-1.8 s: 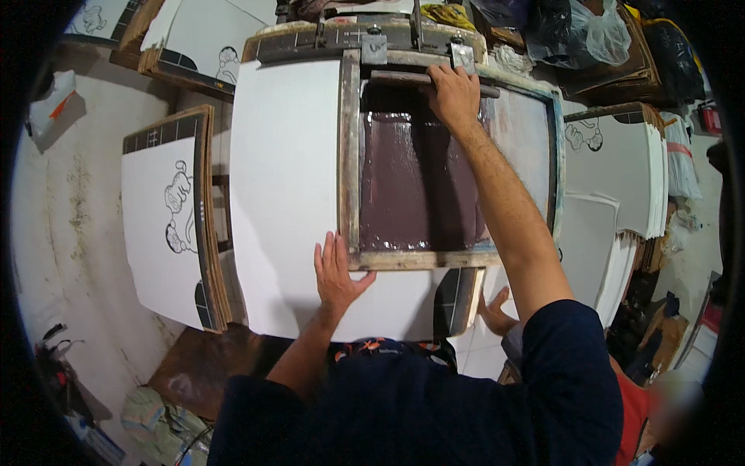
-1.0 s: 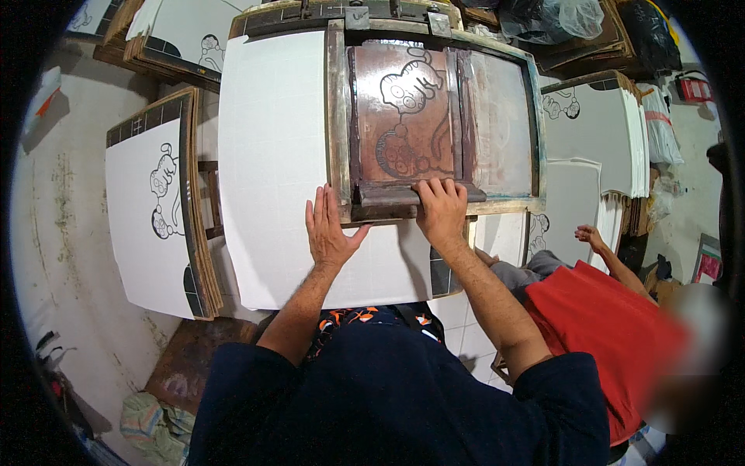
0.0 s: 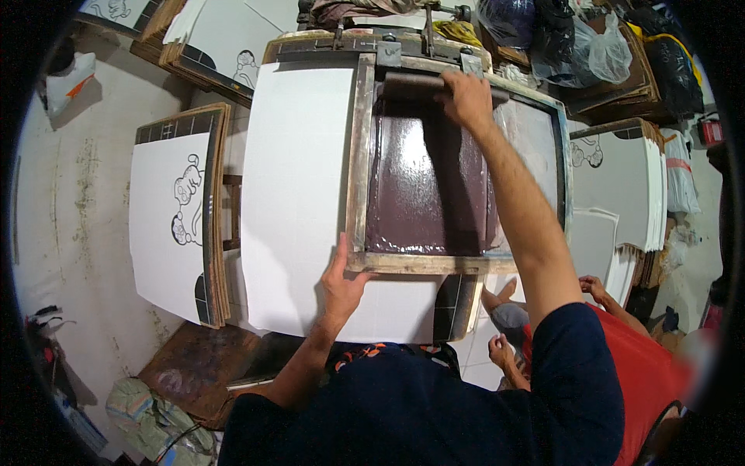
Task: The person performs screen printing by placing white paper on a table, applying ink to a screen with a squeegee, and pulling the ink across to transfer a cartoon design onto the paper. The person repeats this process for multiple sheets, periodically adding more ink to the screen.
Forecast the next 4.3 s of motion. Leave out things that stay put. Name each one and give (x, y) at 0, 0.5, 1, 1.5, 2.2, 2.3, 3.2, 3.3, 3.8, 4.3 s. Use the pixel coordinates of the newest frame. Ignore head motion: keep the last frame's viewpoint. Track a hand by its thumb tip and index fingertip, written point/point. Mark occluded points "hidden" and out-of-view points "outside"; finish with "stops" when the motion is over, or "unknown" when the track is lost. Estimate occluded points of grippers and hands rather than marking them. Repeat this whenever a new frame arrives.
dark ink-stained squeegee: (435, 87) (450, 213) (613, 16) outside outside outside hidden hidden hidden hidden
wooden screen printing frame: (466, 169) (470, 163) (488, 37) (526, 26) (555, 33) (551, 26) (564, 36) (566, 34) (565, 11) outside
board with white cartoon-printed sheet: (175, 219) (175, 219) (175, 219) (181, 214) (234, 204) (247, 208) (360, 188) (365, 187) (361, 187) (365, 181)
left hand: (369, 271)/(339, 230) (373, 266)/(341, 226) (274, 209)/(246, 181) (230, 285)/(221, 269) (318, 228)/(318, 195) (342, 235)/(343, 204) (264, 267)/(252, 263) (270, 265)/(257, 263) (268, 269)/(254, 266) (270, 263)/(251, 262)
right hand: (441, 98)/(443, 81) (453, 234)/(458, 205) (637, 47)/(651, 28) outside unknown

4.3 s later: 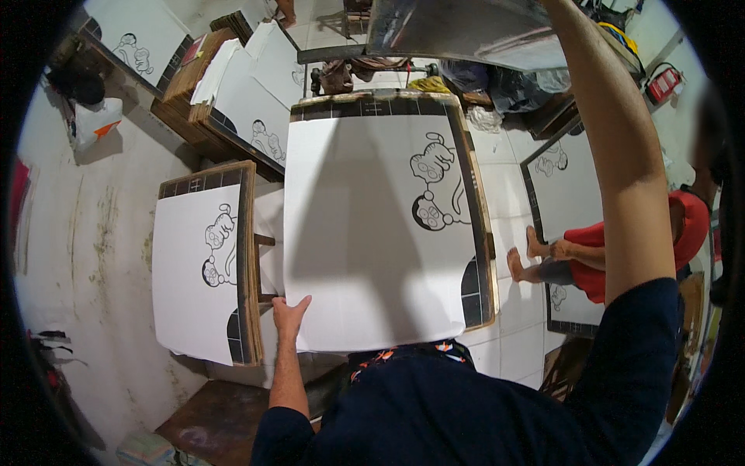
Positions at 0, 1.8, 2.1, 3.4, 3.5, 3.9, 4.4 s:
dark ink-stained squeegee: hidden hidden hidden (423, 128) (424, 131) (442, 233) (441, 244)
wooden screen printing frame: (483, 30) hidden (489, 37) (456, 186) stops
left hand: (306, 298)/(285, 301) (482, 230)/(477, 198) (472, 184)/(454, 146) (404, 282)/(374, 251) (403, 280)/(375, 248) (406, 272)/(378, 241) (402, 273)/(377, 240)

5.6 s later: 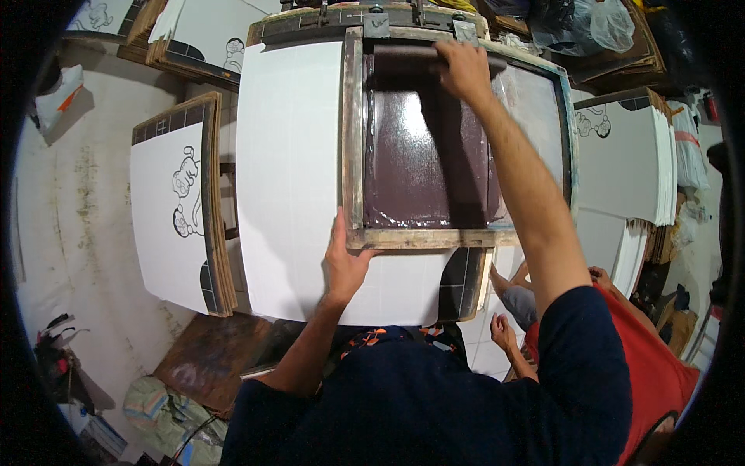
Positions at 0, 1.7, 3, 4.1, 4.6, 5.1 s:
wooden screen printing frame: (463, 140) outside outside outside outside outside
board with white cartoon-printed sheet: (172, 207) (176, 220) (296, 211) (360, 181) (358, 179) (357, 173)
left hand: (375, 248)/(340, 209) (234, 284)/(220, 264) (281, 280)/(261, 270) (268, 257)/(252, 257) (261, 252)/(244, 251) (271, 233)/(239, 225)

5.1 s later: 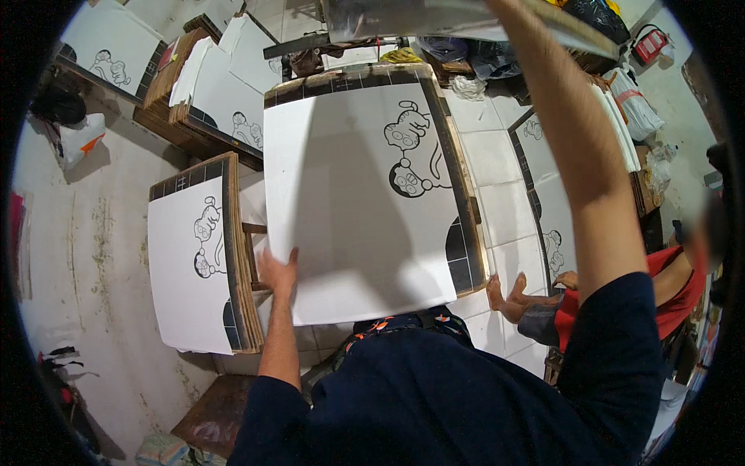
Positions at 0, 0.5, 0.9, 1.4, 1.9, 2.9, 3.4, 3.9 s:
dark ink-stained squeegee: hidden (428, 181) (412, 129) (399, 104) (400, 103) (422, 187) (413, 159) (409, 122)
wooden screen printing frame: (466, 21) (439, 145) (436, 152) stops
left hand: (297, 251)/(266, 249) (347, 222)/(372, 219) (391, 250)/(357, 221) (388, 256)/(357, 226) (388, 254)/(357, 225) (385, 238)/(352, 211) (387, 246)/(353, 218) (383, 248)/(351, 218)
right hand: outside (438, 183)/(432, 172) (418, 130)/(412, 122) (406, 106)/(401, 99) (407, 105)/(401, 97) (428, 188)/(424, 175) (424, 163)/(417, 151) (418, 124)/(410, 111)

